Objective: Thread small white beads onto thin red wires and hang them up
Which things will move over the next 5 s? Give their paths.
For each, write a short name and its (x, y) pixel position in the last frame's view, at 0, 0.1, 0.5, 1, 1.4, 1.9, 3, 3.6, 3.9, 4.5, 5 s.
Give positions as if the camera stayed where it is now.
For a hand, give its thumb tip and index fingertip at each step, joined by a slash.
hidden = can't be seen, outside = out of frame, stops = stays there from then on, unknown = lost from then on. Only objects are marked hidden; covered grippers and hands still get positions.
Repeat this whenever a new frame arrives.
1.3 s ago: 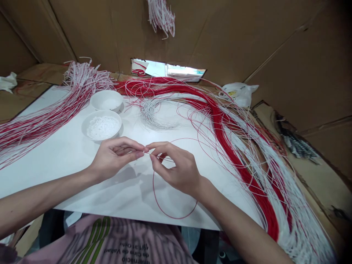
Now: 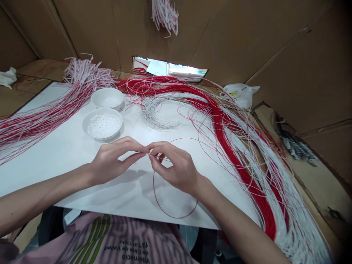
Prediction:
thin red wire: (164, 213) (164, 213) (164, 213) (164, 212) (161, 203) (162, 201) (165, 203) (165, 208) stops
left hand: (142, 156)/(150, 152) (142, 156)/(150, 153) (143, 157)/(152, 155) (143, 152)/(147, 142) (141, 144)/(141, 136) (147, 145)/(146, 141) (149, 155)/(152, 157) (145, 149)/(145, 147) (144, 151)/(144, 149) (147, 152)/(146, 150) (146, 153)/(146, 151)
right hand: (154, 157)/(150, 160) (155, 157)/(151, 160) (154, 158)/(150, 160) (151, 154)/(149, 153) (170, 149)/(163, 148) (158, 148)/(155, 146) (160, 142)/(161, 144) (156, 154)/(154, 156) (157, 153)/(153, 156) (156, 154)/(152, 158) (155, 155)/(151, 159)

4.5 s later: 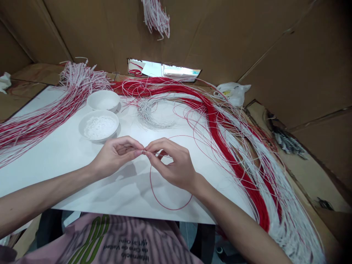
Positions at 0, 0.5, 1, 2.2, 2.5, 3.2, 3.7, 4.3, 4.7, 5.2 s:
left hand: (143, 152)/(142, 150) (142, 152)/(142, 151) (141, 151)/(143, 151) (135, 146)/(140, 145) (138, 148)/(142, 149) (140, 148)/(141, 147) (140, 149)/(140, 148) (141, 150)/(142, 150) stops
right hand: (151, 153)/(147, 156) (150, 154)/(146, 157) (147, 152)/(143, 152) (153, 145)/(151, 146) (155, 143)/(151, 147) (151, 151)/(147, 154) (151, 153)/(147, 156) stops

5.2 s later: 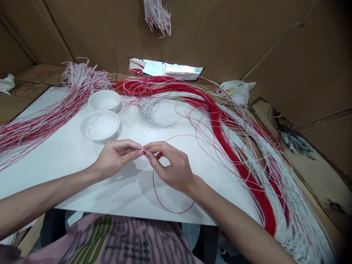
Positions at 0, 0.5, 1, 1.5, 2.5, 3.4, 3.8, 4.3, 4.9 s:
thin red wire: (163, 207) (163, 209) (163, 210) (160, 201) (163, 205) (162, 206) (162, 208) stops
left hand: (143, 152)/(145, 151) (142, 153)/(142, 152) (141, 150)/(142, 150) (137, 144)/(138, 145) (136, 162)/(137, 162) (137, 153)/(136, 152) (136, 156)/(135, 152) (137, 158)/(136, 154) (138, 159)/(137, 154)
right hand: (151, 155)/(146, 156) (149, 155)/(144, 157) (148, 152)/(145, 152) (158, 154)/(148, 144) (155, 145)/(153, 149) (151, 152)/(148, 153) (148, 160)/(145, 163) stops

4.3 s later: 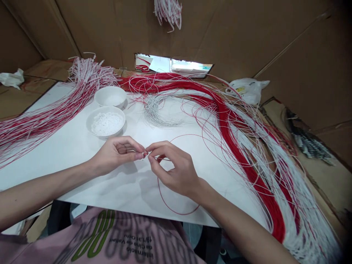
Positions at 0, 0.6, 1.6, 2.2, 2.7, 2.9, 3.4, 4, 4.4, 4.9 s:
thin red wire: (169, 208) (169, 209) (169, 207) (169, 208) (168, 208) (168, 209) (169, 211) (165, 195) (169, 209) (170, 205)
left hand: (142, 155)/(141, 151) (143, 157)/(142, 152) (143, 155)/(143, 155) (144, 157)/(144, 156) (143, 153)/(146, 151) (143, 151)/(146, 150) (143, 154)/(148, 154) (137, 144)/(137, 142) (142, 154)/(145, 149) (142, 154)/(145, 157)
right hand: (153, 157)/(150, 162) (153, 158)/(149, 161) (152, 159)/(148, 162) (152, 159)/(147, 161) (151, 152)/(148, 153) (152, 151)/(149, 154) (150, 153)/(146, 154) (172, 151)/(162, 144) (152, 149)/(153, 152) (159, 144)/(158, 147)

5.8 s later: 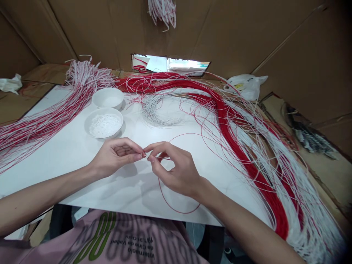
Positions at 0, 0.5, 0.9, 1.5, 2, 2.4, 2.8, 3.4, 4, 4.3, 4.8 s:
left hand: (143, 157)/(141, 152) (142, 157)/(141, 154) (142, 157)/(142, 156) (143, 158)/(142, 156) (143, 159)/(144, 157) (142, 160)/(142, 158) (142, 160)/(142, 158) (142, 160)/(145, 158) (138, 154)/(141, 149) (138, 154)/(142, 152) (136, 149)/(138, 150)
right hand: (154, 159)/(151, 161) (154, 159)/(152, 162) (154, 160)/(151, 164) (154, 160)/(150, 164) (152, 160)/(150, 163) (151, 161)/(148, 164) (151, 161)/(147, 164) (150, 160)/(144, 163) (153, 154)/(148, 156) (151, 155)/(147, 159) (155, 153)/(150, 154)

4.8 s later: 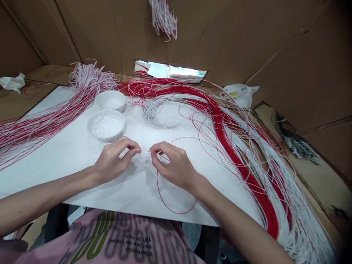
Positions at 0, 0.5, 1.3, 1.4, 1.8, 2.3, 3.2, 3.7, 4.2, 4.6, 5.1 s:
thin red wire: (167, 208) (163, 198) (168, 203) stops
left hand: (138, 149)/(139, 150) (137, 147)/(138, 148) (139, 153)/(143, 153) (139, 152)/(143, 153) (140, 150)/(142, 150) (142, 155)/(143, 153) (143, 157)/(144, 155) (143, 157)/(144, 156) (143, 152)/(144, 154) (138, 147)/(136, 148) (141, 152)/(143, 152)
right hand: (155, 154)/(150, 155) (152, 154)/(149, 149) (155, 147)/(152, 148) (155, 148)/(152, 150) (155, 154)/(152, 155) (153, 159)/(149, 161) (152, 160)/(148, 162) (151, 161)/(147, 163) (151, 155)/(146, 155) (161, 152)/(155, 153) (148, 154)/(147, 157)

